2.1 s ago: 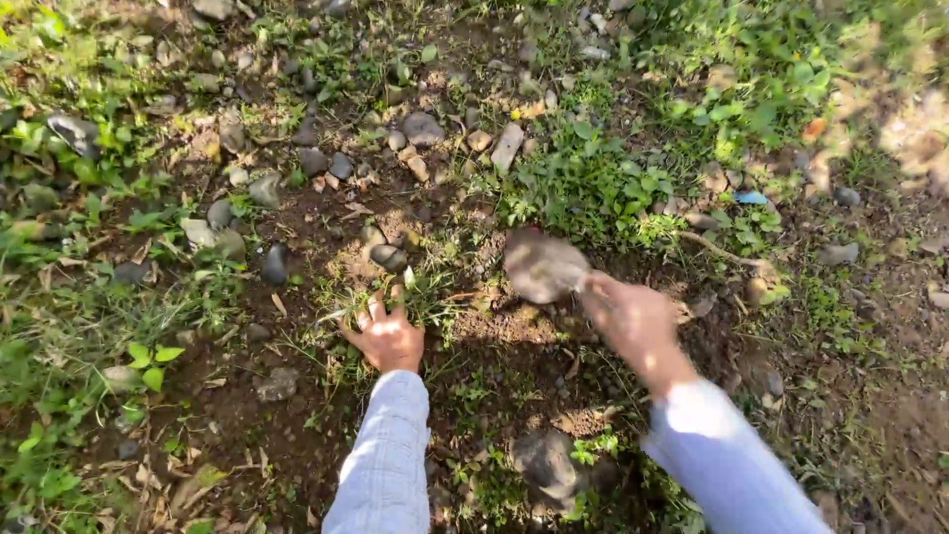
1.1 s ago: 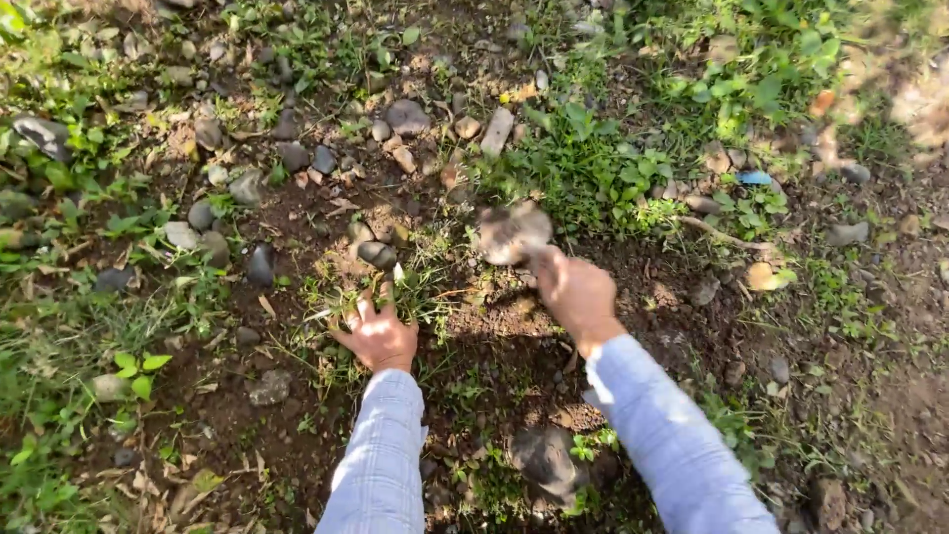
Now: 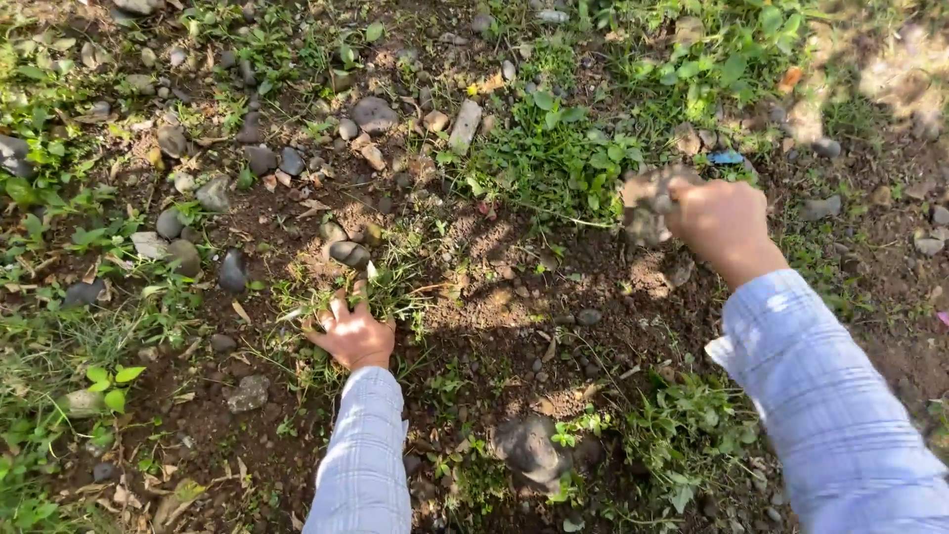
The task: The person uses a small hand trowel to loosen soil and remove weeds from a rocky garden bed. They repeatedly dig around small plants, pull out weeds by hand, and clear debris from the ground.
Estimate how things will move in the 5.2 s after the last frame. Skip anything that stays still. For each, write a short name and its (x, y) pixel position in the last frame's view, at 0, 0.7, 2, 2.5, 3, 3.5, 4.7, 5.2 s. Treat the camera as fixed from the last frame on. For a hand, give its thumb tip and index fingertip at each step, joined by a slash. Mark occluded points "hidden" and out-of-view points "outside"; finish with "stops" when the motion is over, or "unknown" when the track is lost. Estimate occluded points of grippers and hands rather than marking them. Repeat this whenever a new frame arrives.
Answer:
bunch of grassy weeds: (359, 301) (539, 205) (495, 185) (476, 170) (506, 231) (474, 193) (448, 216) (451, 191)
left hand: (393, 312)/(363, 292) (523, 235)/(509, 175) (483, 213)/(475, 203) (473, 195)/(455, 172) (501, 237)/(502, 242) (463, 204)/(460, 193) (443, 250)/(427, 237) (436, 209)/(437, 204)
right hand: (673, 207)/(683, 205) (661, 195)/(670, 202) (680, 191)/(688, 203) (662, 169)/(680, 199) (664, 177)/(685, 201) (667, 177)/(680, 193) (652, 171)/(671, 189) (648, 176)/(670, 200)

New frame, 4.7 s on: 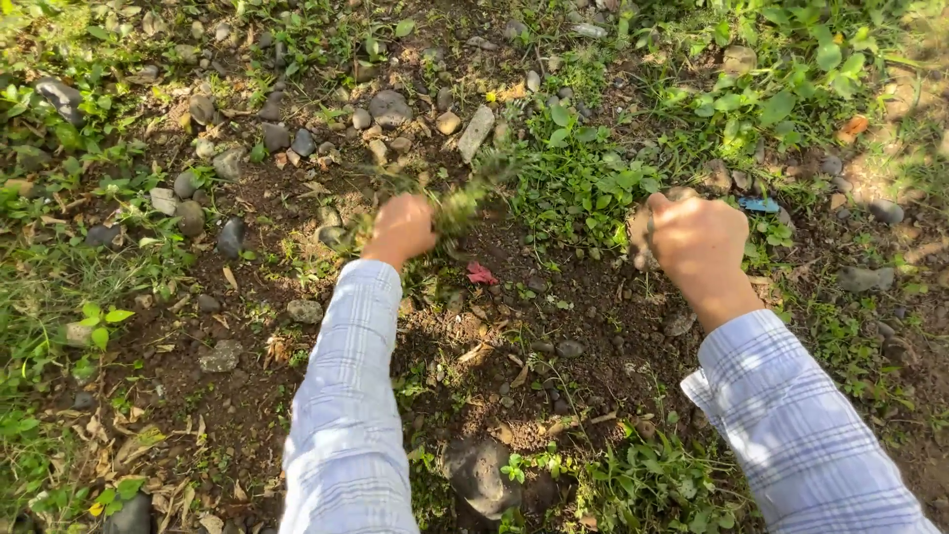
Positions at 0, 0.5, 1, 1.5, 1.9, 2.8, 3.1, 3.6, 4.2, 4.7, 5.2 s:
metal hand trowel: (647, 228) (651, 233) (651, 234) (659, 212) (646, 283) (553, 266) (584, 302) (558, 281) (562, 269) (595, 290) (605, 256)
bunch of grassy weeds: (437, 215) (448, 191) (418, 176) (491, 332) (483, 325) (483, 325) (483, 325) (483, 325) (483, 325) (483, 325) (492, 314)
left hand: (433, 249)/(421, 234) (435, 207)/(437, 203) (419, 194)/(405, 192) (495, 366)/(489, 312) (525, 344)/(490, 298) (514, 341)/(485, 295) (512, 340)/(484, 296) (513, 349)/(479, 299) (515, 349)/(480, 295) (508, 343)/(476, 291) (505, 338)/(478, 302)
right hand: (648, 203)/(669, 226) (653, 210)/(671, 239) (663, 212)/(682, 220) (642, 246)/(650, 237) (668, 330)/(665, 303) (570, 306)/(576, 302) (620, 353)/(615, 337) (581, 329)/(584, 323) (583, 300)/(593, 302) (602, 333)/(630, 327) (612, 306)/(643, 279)

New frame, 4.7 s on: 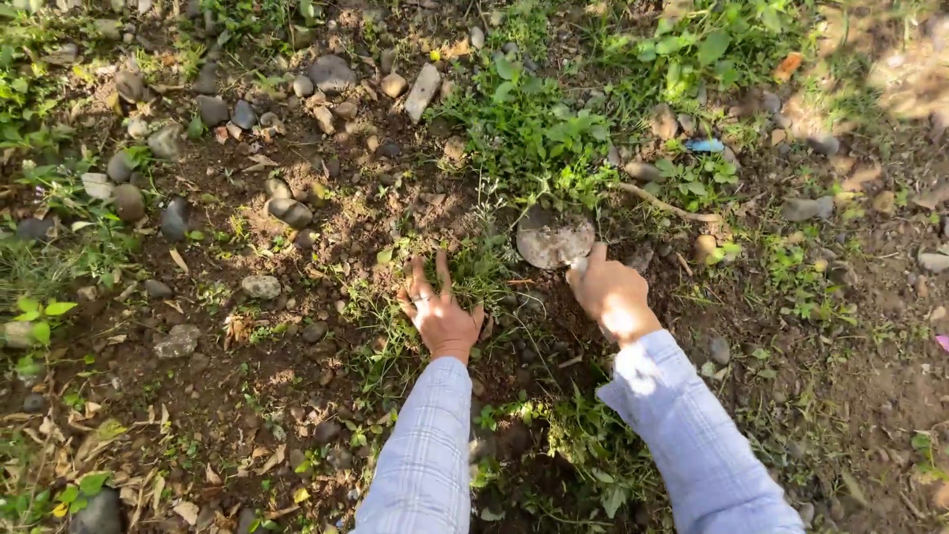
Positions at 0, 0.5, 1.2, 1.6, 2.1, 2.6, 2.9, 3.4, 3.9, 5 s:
metal hand trowel: (558, 240) (564, 206) stops
bunch of grassy weeds: (452, 279) (457, 270) (519, 182) (536, 200) (396, 233) (402, 217) stops
left hand: (477, 300)/(439, 249) (474, 296)/(442, 262) (504, 209)/(501, 181) (520, 241)/(506, 215) (413, 298)/(359, 277) (511, 163)/(525, 146) (496, 128)/(489, 104) (485, 116)/(476, 131) (494, 124)/(487, 139) (463, 113)/(457, 118)
right hand: (566, 276)/(592, 269) (573, 250)/(601, 220) (572, 236)/(593, 210) (571, 234)/(589, 209) stops

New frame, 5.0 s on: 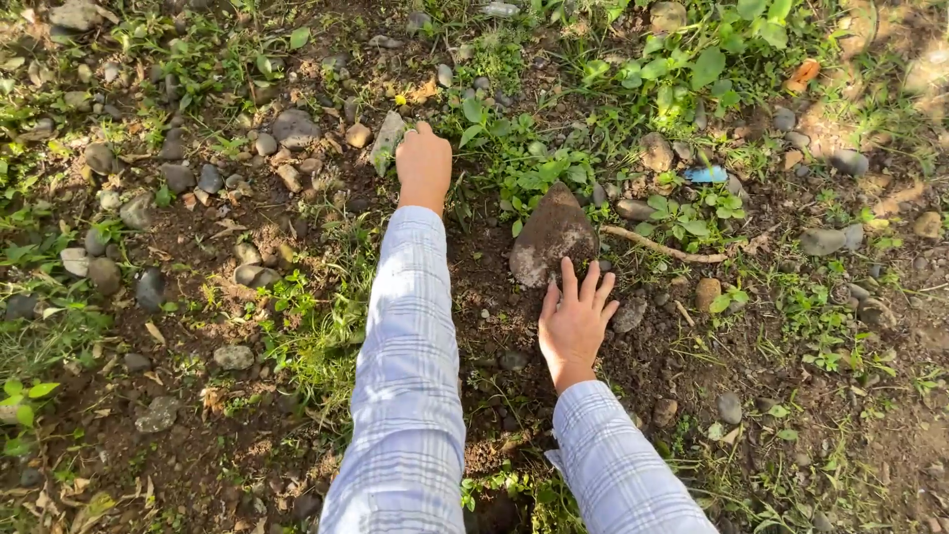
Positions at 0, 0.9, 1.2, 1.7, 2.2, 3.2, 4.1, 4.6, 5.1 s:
metal hand trowel: (555, 243) (555, 243) (555, 243) (555, 243) (555, 243) (555, 243) (555, 243) (555, 243) (585, 307)
handful of leafy weeds: (479, 126) (479, 126) (479, 126) (479, 126) (471, 136) (442, 221) (451, 206) (408, 276) (408, 276)
left hand: (434, 156)/(428, 162) (478, 175)/(447, 170) (472, 176)/(463, 191) (505, 198)/(504, 190) (494, 155)/(492, 147) (467, 216)/(443, 193) (454, 227)/(446, 203) (485, 301)/(463, 281) (480, 306)/(463, 281)
right hand: (554, 284)/(568, 257) (551, 285)/(565, 259) (553, 285)/(567, 259) (552, 287)/(566, 261) (550, 287)/(563, 261) (553, 286)/(568, 259) (554, 284)/(568, 258) (556, 346)/(583, 319) (627, 367)/(635, 337)

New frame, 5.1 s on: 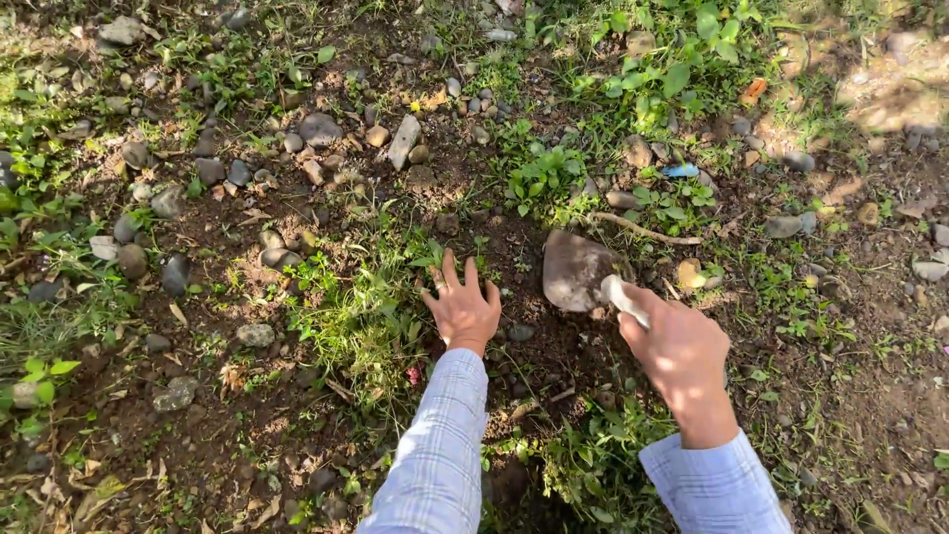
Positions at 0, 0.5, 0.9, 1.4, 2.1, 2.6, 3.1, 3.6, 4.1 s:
metal hand trowel: (584, 276) (569, 251) (548, 226) (568, 237) (604, 248) (569, 198) (598, 251) (592, 221) (569, 196)
right hand: (624, 319)/(630, 296) (587, 285)/(595, 268) (565, 276)/(571, 253) (586, 274)/(589, 260) (634, 291)/(636, 278) (578, 246)/(576, 227) (643, 287)/(636, 262) (630, 253)/(634, 243) (588, 218)/(599, 219)

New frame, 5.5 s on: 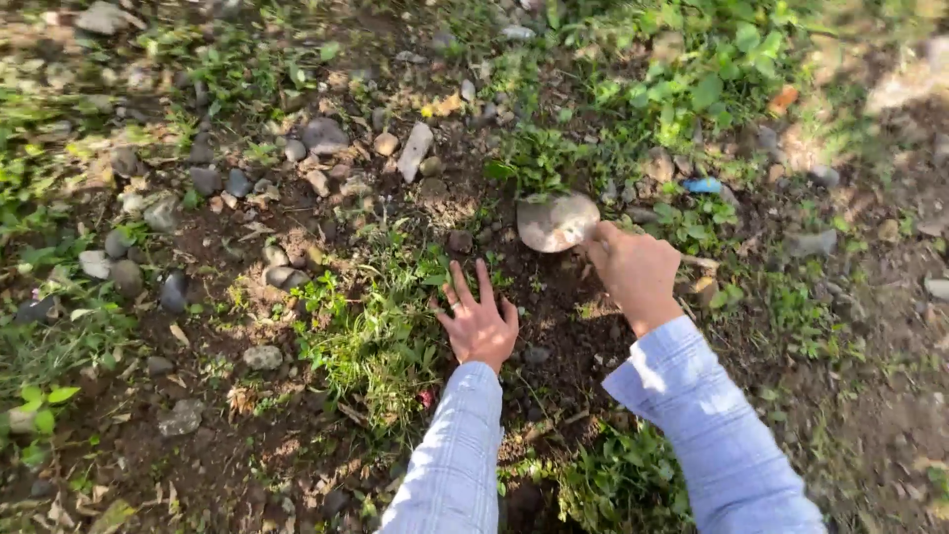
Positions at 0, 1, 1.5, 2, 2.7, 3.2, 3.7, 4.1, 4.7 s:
metal hand trowel: (564, 223) (619, 220) (583, 196) (592, 216) (642, 204) stops
broad-leaved weed clump: (534, 160) (534, 160) (534, 160) (534, 160) (534, 160) (534, 160) (526, 156) (438, 196) (499, 152)
left hand: (504, 299)/(481, 259) (506, 302)/(483, 264) (500, 298)/(478, 260) (502, 302)/(479, 263) (499, 295)/(490, 267) (580, 173)/(549, 106) (524, 194)/(535, 174) (450, 218)/(453, 202) (510, 172)/(504, 129)
right hand: (592, 243)/(598, 239) (660, 245)/(660, 242) (617, 231)/(631, 225) (628, 252)/(640, 244) (617, 256)/(648, 236) (608, 259)/(643, 237) (607, 257)/(640, 237) (612, 256)/(639, 239) (604, 256)/(638, 238)

